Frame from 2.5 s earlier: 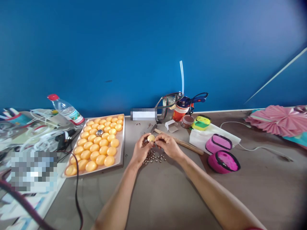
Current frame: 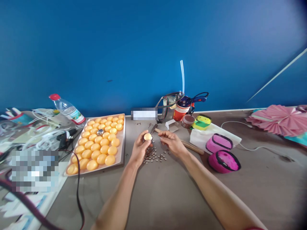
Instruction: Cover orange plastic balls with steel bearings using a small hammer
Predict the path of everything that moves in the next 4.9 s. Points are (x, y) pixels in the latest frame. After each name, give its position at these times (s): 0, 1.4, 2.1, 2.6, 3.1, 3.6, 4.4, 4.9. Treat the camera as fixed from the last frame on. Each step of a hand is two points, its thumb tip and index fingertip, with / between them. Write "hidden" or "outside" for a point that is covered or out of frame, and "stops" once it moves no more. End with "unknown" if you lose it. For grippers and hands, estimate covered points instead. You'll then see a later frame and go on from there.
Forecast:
orange ball partly covered with steel studs: (148, 137) (151, 139) (152, 139) (144, 135) (140, 134) (138, 137) (139, 139) (137, 136)
small wooden-handled hammer: (178, 141) (178, 141) (178, 141) (178, 141) (178, 140) (165, 140) (163, 144) (165, 141)
left hand: (151, 140)/(148, 132) (155, 142)/(151, 137) (156, 142)/(151, 137) (145, 136)/(144, 133) (137, 133)/(141, 130) (129, 133)/(139, 132) stops
right hand: (161, 138)/(159, 136) (157, 142)/(156, 143) (159, 137)/(161, 138) (167, 138)/(166, 134) (169, 136)/(168, 135) (162, 139)/(158, 134) (160, 140)/(157, 141) (162, 138)/(160, 142)

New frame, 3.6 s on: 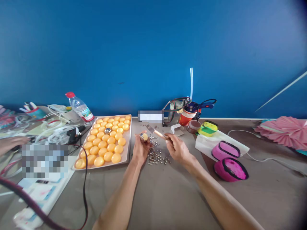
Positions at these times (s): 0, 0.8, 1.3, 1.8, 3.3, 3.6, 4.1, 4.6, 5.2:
orange ball partly covered with steel studs: (144, 137) (145, 140) (143, 137) (139, 134) (141, 135) (140, 135) (140, 135) (140, 136) (146, 137)
small wooden-handled hammer: (172, 142) (170, 146) (171, 143) (167, 145) (166, 154) (177, 150) (174, 148) stops
left hand: (136, 133)/(145, 133) (138, 133)/(146, 136) (137, 133)/(145, 134) (134, 134)/(138, 134) (139, 134)/(141, 133) (138, 135)/(139, 132) (139, 134)/(139, 131) (142, 135)/(139, 131) (146, 137)/(146, 135)
right hand: (167, 142)/(164, 136) (166, 143)/(162, 144) (168, 140)/(165, 144) (166, 140)/(165, 144) (167, 145)/(164, 140) (174, 141)/(172, 137) (174, 140)/(171, 138) (173, 140)/(170, 138) (164, 147)/(158, 142)

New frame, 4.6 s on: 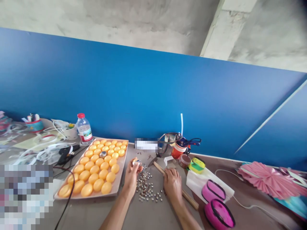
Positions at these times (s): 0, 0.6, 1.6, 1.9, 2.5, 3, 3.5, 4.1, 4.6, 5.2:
pile of small steel bearings: (147, 188) (147, 188) (147, 188) (147, 188) (147, 191) (143, 188) (141, 184) (139, 171) (145, 173) (146, 177)
left hand: (139, 163)/(136, 159) (142, 166)/(142, 164) (137, 162)/(136, 163) (138, 162)/(138, 163) (137, 163)/(138, 163) (137, 162)/(137, 163) (138, 163)/(138, 164) (135, 163)/(136, 163) (139, 164)/(139, 164) (139, 164)/(139, 164)
right hand: (167, 174)/(164, 171) (159, 179)/(153, 173) (161, 174)/(157, 171) (152, 172)/(149, 169) (143, 173)/(142, 165) (146, 190)/(143, 175) (139, 194)/(141, 172) (141, 175)/(141, 167) (148, 171)/(147, 165) (150, 172)/(147, 175)

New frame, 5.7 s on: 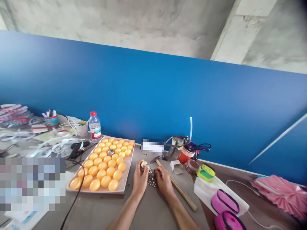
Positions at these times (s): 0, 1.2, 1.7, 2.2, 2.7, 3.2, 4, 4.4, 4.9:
orange ball partly covered with steel studs: (143, 165) (146, 166) (145, 166) (144, 164) (146, 166) (149, 165) (152, 167) (151, 167) (152, 170)
left hand: (147, 166)/(144, 161) (149, 168)/(146, 162) (147, 169)/(145, 159) (145, 166)/(144, 159) (150, 167)/(146, 160) (150, 167)/(148, 161) (153, 171)/(151, 162) (153, 172)/(150, 163) (154, 173)/(152, 165)
right hand: (157, 172)/(154, 173) (157, 172)/(153, 173) (160, 171)/(154, 171) (157, 171)/(153, 170) (159, 169)/(157, 167) (157, 169)/(156, 168) (156, 170)/(156, 173) stops

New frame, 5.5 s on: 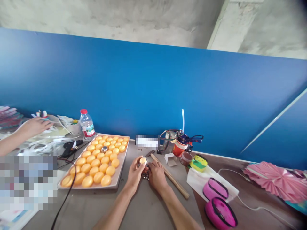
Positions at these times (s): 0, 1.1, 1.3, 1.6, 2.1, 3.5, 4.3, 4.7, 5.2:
right hand: (151, 170)/(147, 167) (150, 163)/(149, 163) (150, 163)/(150, 163) (149, 164)/(149, 164) (149, 166)/(148, 166) (151, 162)/(152, 161) (149, 165)/(148, 165) stops

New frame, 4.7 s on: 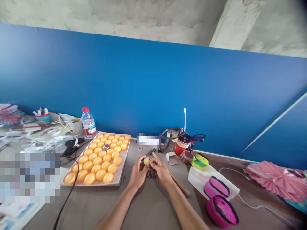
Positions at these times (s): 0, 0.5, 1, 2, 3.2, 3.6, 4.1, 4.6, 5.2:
right hand: (151, 164)/(151, 165) (150, 164)/(151, 164) (151, 162)/(152, 164) (150, 168)/(148, 170) (154, 161)/(153, 161) (155, 158)/(157, 161) (152, 161)/(152, 161) (151, 162)/(151, 163) (151, 163)/(151, 163)

